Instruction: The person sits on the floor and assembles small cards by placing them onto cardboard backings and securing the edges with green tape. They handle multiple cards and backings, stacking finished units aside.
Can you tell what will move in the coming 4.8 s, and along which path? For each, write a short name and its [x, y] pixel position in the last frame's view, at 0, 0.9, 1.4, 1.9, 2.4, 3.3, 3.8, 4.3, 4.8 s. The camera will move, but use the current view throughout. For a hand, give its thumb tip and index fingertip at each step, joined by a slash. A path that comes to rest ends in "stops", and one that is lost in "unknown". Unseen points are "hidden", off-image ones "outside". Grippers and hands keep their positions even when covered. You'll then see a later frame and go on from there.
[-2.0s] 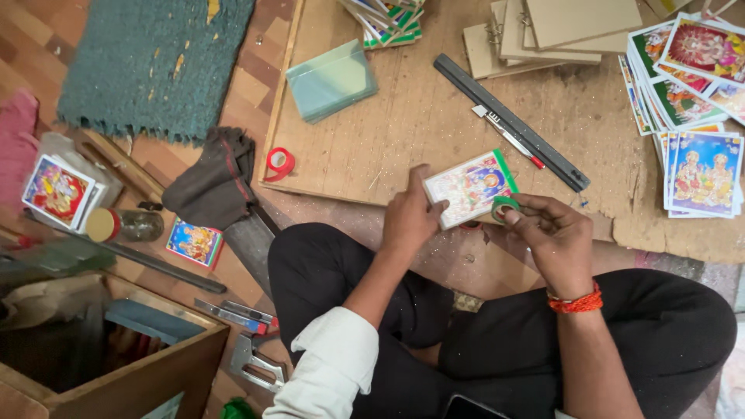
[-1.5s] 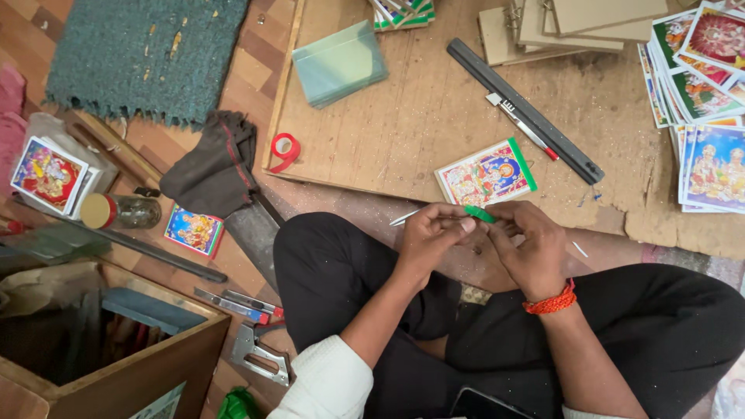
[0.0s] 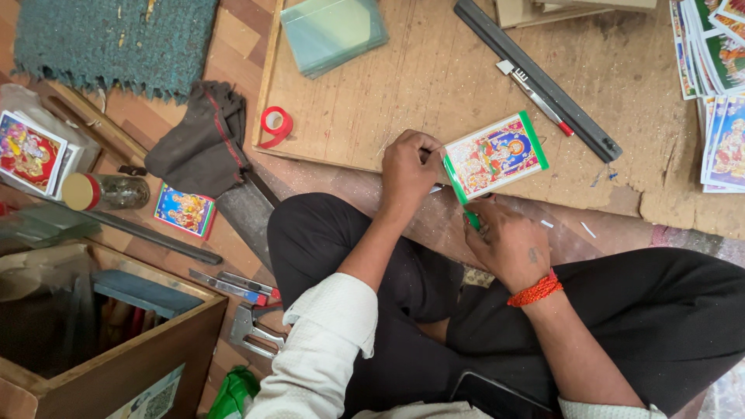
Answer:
left hand: [439, 150]/[438, 151] [438, 197]/[425, 153] [441, 183]/[427, 152] [447, 143]/[440, 142] [464, 196]/[449, 142] [399, 123]/[396, 107] [411, 153]/[417, 149] [446, 211]/[456, 200] [444, 214]/[453, 203]
right hand: [467, 223]/[469, 206] [486, 180]/[535, 126] [439, 218]/[457, 158] [471, 206]/[477, 148] [478, 209]/[483, 141] [461, 206]/[482, 168] [464, 218]/[481, 167] stops

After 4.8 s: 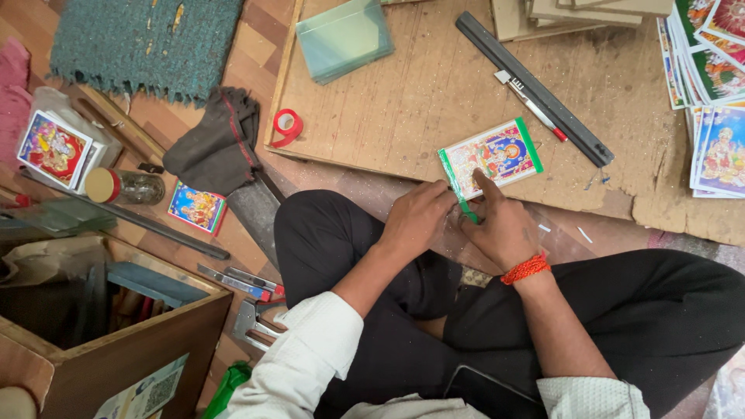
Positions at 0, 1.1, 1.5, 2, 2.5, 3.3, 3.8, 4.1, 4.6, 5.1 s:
purple and red deity card on backing with green tape: [490, 158] [494, 160] [493, 159] outside outside stops
green tape roll: [471, 215] [455, 252] [568, 190] [544, 182] [554, 181] [567, 178] stops
brown cardboard backing: outside outside outside outside outside outside [493, 141] [487, 151] stops
blue deity picture card: [722, 151] [722, 151] [722, 151] [722, 151] [722, 151] [722, 151] [733, 140] [735, 144] [729, 144] [716, 148]
left hand: [443, 214]/[451, 202] [463, 202]/[469, 165] [463, 207]/[471, 165] [422, 26]/outside outside [584, 37]/outside [476, 163]/[468, 153] [451, 195]/[456, 145] [463, 170]/[456, 135] [462, 164]/[456, 134]
right hand: [464, 221]/[478, 169] [451, 258]/[450, 250] [566, 185]/[575, 173] [541, 180]/[549, 166] [559, 179]/[558, 169] [584, 182]/[602, 154] [692, 182]/[720, 164] [729, 173]/[734, 180] [705, 174]/[713, 182] [711, 175]/outside

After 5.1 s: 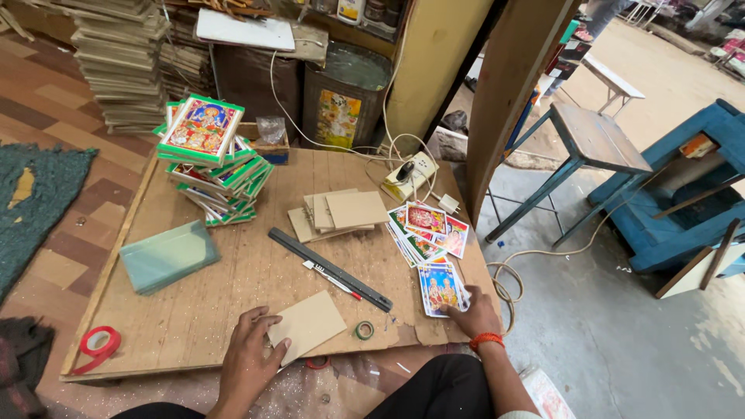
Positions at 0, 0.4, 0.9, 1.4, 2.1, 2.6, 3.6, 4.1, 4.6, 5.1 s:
blue deity picture card: hidden hidden [438, 273] [313, 317] [253, 321] [301, 335] stops
blue deity picture card: [440, 290] [426, 287] stops
left hand: [286, 342]/[276, 319] [285, 340]/[277, 318] [284, 335]/[277, 317] [293, 344]/[290, 308] [251, 319]/[247, 315] [279, 340]/[266, 319] [274, 346]/[264, 323] stops
right hand: [442, 306]/[467, 285] [452, 302]/[466, 282] [456, 283]/[460, 280] [350, 319]/[345, 315] [301, 316]/[300, 282] [338, 324]/[343, 302] [335, 347]/[329, 305] [333, 337]/[330, 305] stops

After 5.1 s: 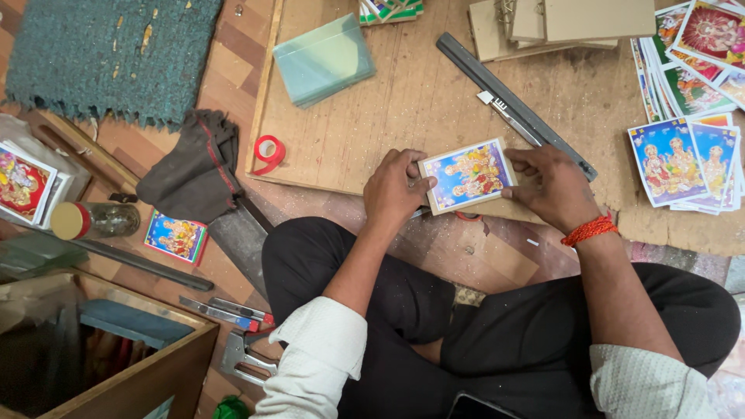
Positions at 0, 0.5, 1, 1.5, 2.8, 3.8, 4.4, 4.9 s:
green tape roll: hidden hidden [542, 201] [542, 199] [451, 242] [446, 236] [447, 237] [453, 238]
left hand: [433, 185]/[423, 160] [433, 184]/[423, 160] [433, 184]/[423, 160] [422, 182]/[419, 159] [417, 172]/[413, 170] [421, 165]/[417, 163] [428, 174]/[423, 151] [429, 186]/[425, 162]
right hand: [504, 194]/[509, 152] [504, 196]/[509, 153] [531, 185]/[541, 164] [545, 202]/[554, 185] [440, 244]/[447, 232] [438, 245]/[442, 219] [440, 248]/[440, 222] [450, 247]/[446, 217]

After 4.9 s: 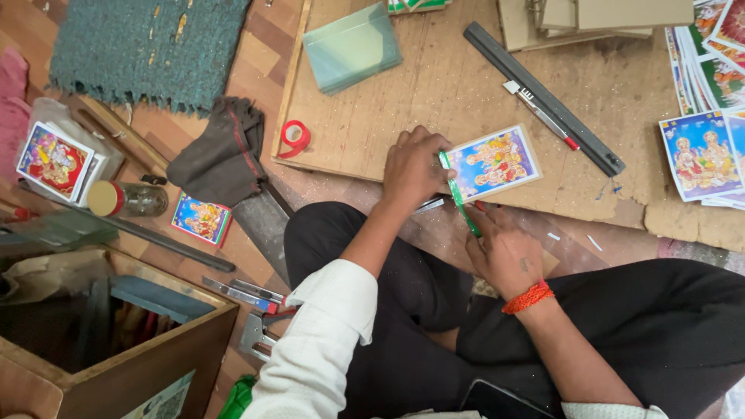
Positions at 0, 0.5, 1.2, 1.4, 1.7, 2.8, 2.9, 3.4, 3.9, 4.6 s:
green tape roll: [474, 227] [479, 228] [472, 225] [472, 227] [463, 238] [559, 202] [571, 200] [533, 200] [509, 205] [506, 232]
brown cardboard backing: [492, 164] [492, 161] [493, 161] [493, 161] [493, 162] [469, 172] [467, 182] [517, 166] stops
blue deity picture card: [491, 164] [490, 161] [491, 161] [490, 161] [491, 161] [469, 172] [467, 182] [517, 166] stops
left hand: [451, 176]/[448, 151] [397, 116]/[407, 108] [449, 221]/[462, 207] [447, 222]/[460, 208] [446, 223]/[459, 210] [454, 162]/[440, 113] [447, 170]/[428, 126] [486, 193]/[494, 187] [485, 215]/[493, 203] [461, 166]/[455, 165]
right hand: [470, 236]/[467, 206] [472, 234]/[478, 200] [471, 237]/[501, 184] [472, 239]/[501, 185] [467, 243]/[500, 185] [575, 206]/[569, 187] [587, 202]/[581, 185] [540, 209]/[549, 188] [517, 213]/[522, 198] [499, 236]/[501, 226]

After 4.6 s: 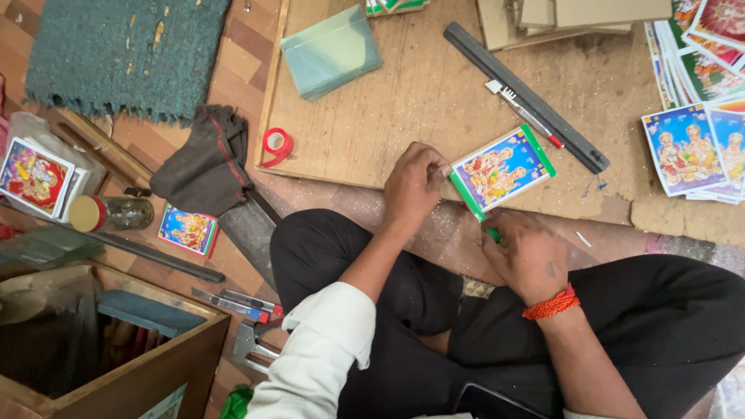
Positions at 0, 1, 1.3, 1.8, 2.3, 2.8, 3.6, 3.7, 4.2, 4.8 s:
green tape roll: [492, 233] [488, 233] [489, 229] [487, 228] [474, 218] [474, 218] [474, 218] [474, 218] [474, 218] [482, 224]
left hand: [446, 168]/[440, 167] [448, 170]/[443, 166] [449, 168]/[449, 160] [456, 174]/[450, 167] [450, 170]/[448, 166] [477, 182]/[449, 165] [472, 204]/[459, 157] [477, 213]/[464, 165] [401, 148]/[395, 116] [409, 128]/[406, 121]
right hand: [486, 237]/[488, 227] [482, 236]/[482, 224] [481, 231]/[482, 219] [481, 232]/[480, 219] [481, 214]/[530, 160] [459, 243]/[467, 191] [487, 246]/[489, 187] [488, 245]/[489, 186] [467, 236]/[499, 184] [473, 223]/[498, 181]

